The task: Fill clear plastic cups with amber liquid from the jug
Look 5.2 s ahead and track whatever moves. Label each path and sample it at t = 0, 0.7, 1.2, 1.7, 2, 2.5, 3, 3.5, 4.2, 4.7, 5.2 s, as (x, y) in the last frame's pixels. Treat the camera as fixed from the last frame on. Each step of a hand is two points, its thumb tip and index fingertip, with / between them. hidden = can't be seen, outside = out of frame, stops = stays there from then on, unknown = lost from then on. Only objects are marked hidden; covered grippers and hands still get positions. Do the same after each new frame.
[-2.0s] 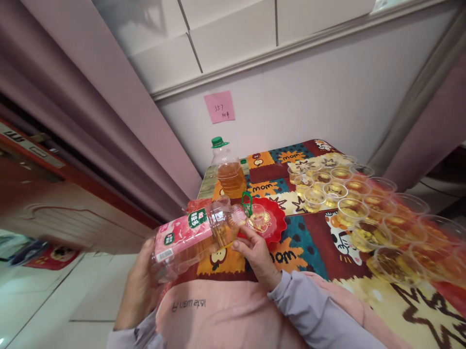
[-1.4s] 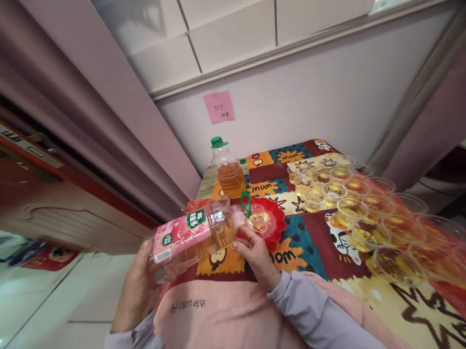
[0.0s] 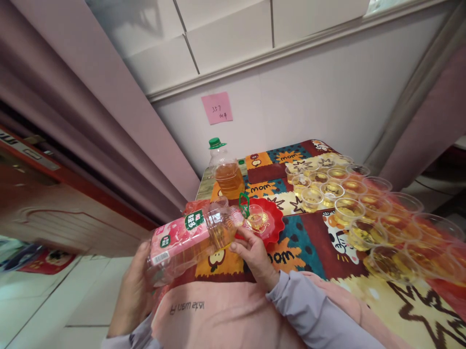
clear jug with pink label and green handle: (193, 238) (193, 238) (193, 237) (198, 239) (193, 241) (170, 244) (165, 243) (163, 246) (171, 244) (179, 246) (179, 245)
clear plastic cup: (256, 218) (256, 218) (256, 218) (256, 218) (256, 218) (254, 217) (293, 199) (324, 216) hidden hidden hidden
left hand: (160, 240)/(164, 236) (155, 245)/(163, 237) (156, 246)/(164, 238) (166, 250)/(176, 242) (165, 261)/(178, 248) (159, 275)/(176, 250) (158, 271)/(173, 248) (161, 271)/(173, 249) (159, 276)/(175, 257) (161, 276)/(179, 255) (163, 273)/(181, 254)
right hand: (229, 245)/(232, 226) (229, 245)/(232, 226) (230, 246)/(232, 226) (233, 242)/(237, 219) (246, 219)/(250, 201) (254, 226)/(244, 207) (283, 207)/(282, 189) (321, 222)/(318, 209) (264, 214)/(263, 204) (220, 212)/(218, 212) (222, 210)/(223, 207)

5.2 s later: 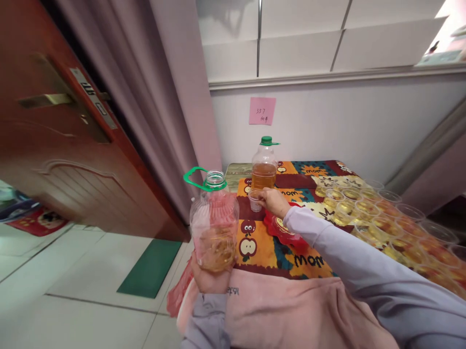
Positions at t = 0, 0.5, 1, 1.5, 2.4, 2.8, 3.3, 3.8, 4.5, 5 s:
clear jug with pink label and green handle: (215, 225) (214, 226) (214, 223) (210, 220) (211, 223) (208, 220) (208, 217) (213, 225) (244, 227) (244, 224)
clear plastic cup: (256, 199) (254, 195) (258, 200) (280, 196) (257, 188) (292, 211) (293, 212) (288, 214) stops
clear plastic cup: (256, 204) (254, 201) (258, 206) (277, 203) (253, 204) (253, 204) (253, 204) (253, 204) hidden hidden
left hand: (199, 248)/(214, 234) (197, 250)/(212, 236) (198, 249)/(213, 235) (195, 248)/(212, 232) (199, 250)/(212, 233) (190, 250)/(211, 234) (186, 248)/(204, 232) (177, 250)/(189, 233) (207, 237)/(212, 228) (214, 225)/(209, 220)
right hand: (257, 202)/(256, 200) (259, 197)/(258, 198) (257, 199)/(261, 196) (289, 198)/(288, 200) (259, 189)/(260, 189) (299, 215)/(296, 219) (291, 215)/(300, 195) (288, 218)/(296, 199) (282, 227)/(274, 212) (279, 231)/(270, 217)

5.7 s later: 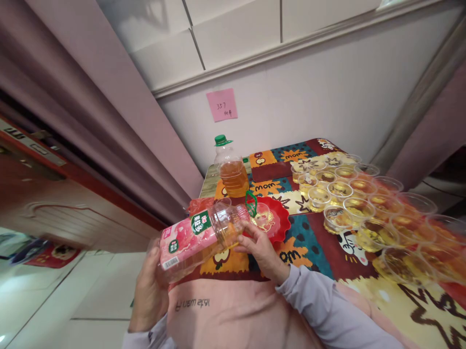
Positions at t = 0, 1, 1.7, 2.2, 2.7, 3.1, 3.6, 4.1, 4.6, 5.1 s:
clear jug with pink label and green handle: (202, 238) (202, 235) (200, 236) (199, 235) (200, 235) (199, 236) (199, 237) (203, 239) (197, 239) (163, 249)
right hand: (236, 237)/(235, 223) (238, 234)/(235, 224) (238, 233)/(235, 225) (238, 234)/(234, 226) (238, 234)/(234, 224) (238, 234)/(234, 225) (238, 235)/(235, 226) (238, 236)/(236, 225) (242, 229)/(243, 213) (258, 221)/(251, 201)

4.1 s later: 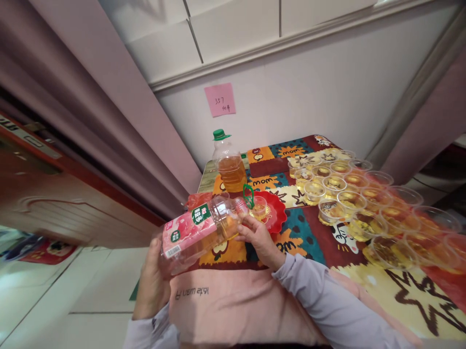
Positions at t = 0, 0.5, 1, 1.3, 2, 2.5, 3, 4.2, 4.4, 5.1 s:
clear jug with pink label and green handle: (202, 230) (196, 231) (163, 240) (169, 238) (165, 238) (169, 237) (174, 237) (172, 233) (171, 234) (193, 232)
clear plastic cup: (258, 208) (258, 208) (254, 210) (254, 208) (284, 174) stops
clear plastic cup: hidden hidden (221, 203) (221, 203) (221, 203) (221, 203) (218, 206) (257, 208) stops
right hand: (236, 227)/(234, 217) (240, 220)/(241, 205) (256, 214)/(248, 195) (255, 212)/(248, 201) (281, 178)/(281, 171) (265, 178)/(265, 168) (220, 205)/(223, 204) (254, 215)/(260, 190) (257, 213)/(260, 193) (235, 226)/(239, 206)

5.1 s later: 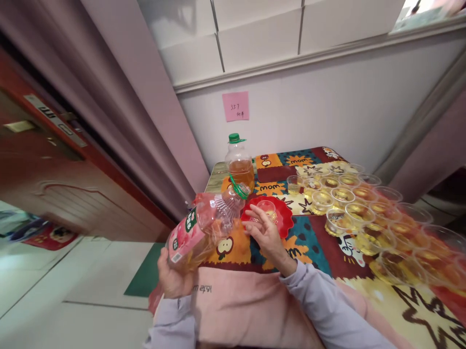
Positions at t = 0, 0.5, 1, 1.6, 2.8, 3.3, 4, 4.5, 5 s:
clear jug with pink label and green handle: (202, 228) (212, 226) (209, 227) (210, 224) (214, 220) stops
left hand: (167, 244)/(179, 230) (172, 234)/(179, 227) (173, 228)/(181, 223) (175, 221)/(181, 218) (179, 217)/(185, 213) (180, 214)/(185, 212) (178, 214)/(184, 213) stops
right hand: (246, 225)/(248, 207) (244, 230)/(246, 214) stops

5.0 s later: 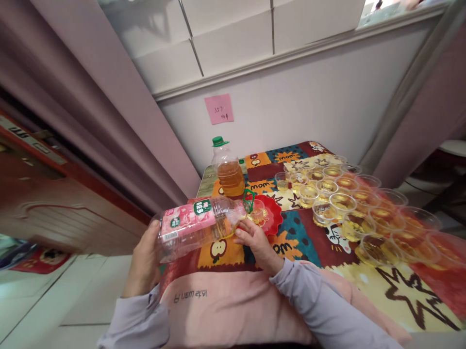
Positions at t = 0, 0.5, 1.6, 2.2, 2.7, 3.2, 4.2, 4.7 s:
clear jug with pink label and green handle: (199, 224) (199, 224) (200, 225) (202, 219) (197, 205) (200, 208) (201, 202) (201, 202)
left hand: (163, 221)/(168, 220) (162, 222)/(168, 221) (162, 222)/(169, 220) (167, 233)/(181, 223) (183, 225)/(198, 219) (216, 232)/(204, 218) (232, 261)/(233, 271) (229, 289)/(224, 266)
right hand: (234, 230)/(234, 219) (235, 230)/(233, 218) (234, 231)/(235, 217) (224, 221)/(234, 195) (184, 216)/(194, 174) (192, 215)/(198, 182) (246, 249)/(256, 259) (280, 290)/(271, 277)

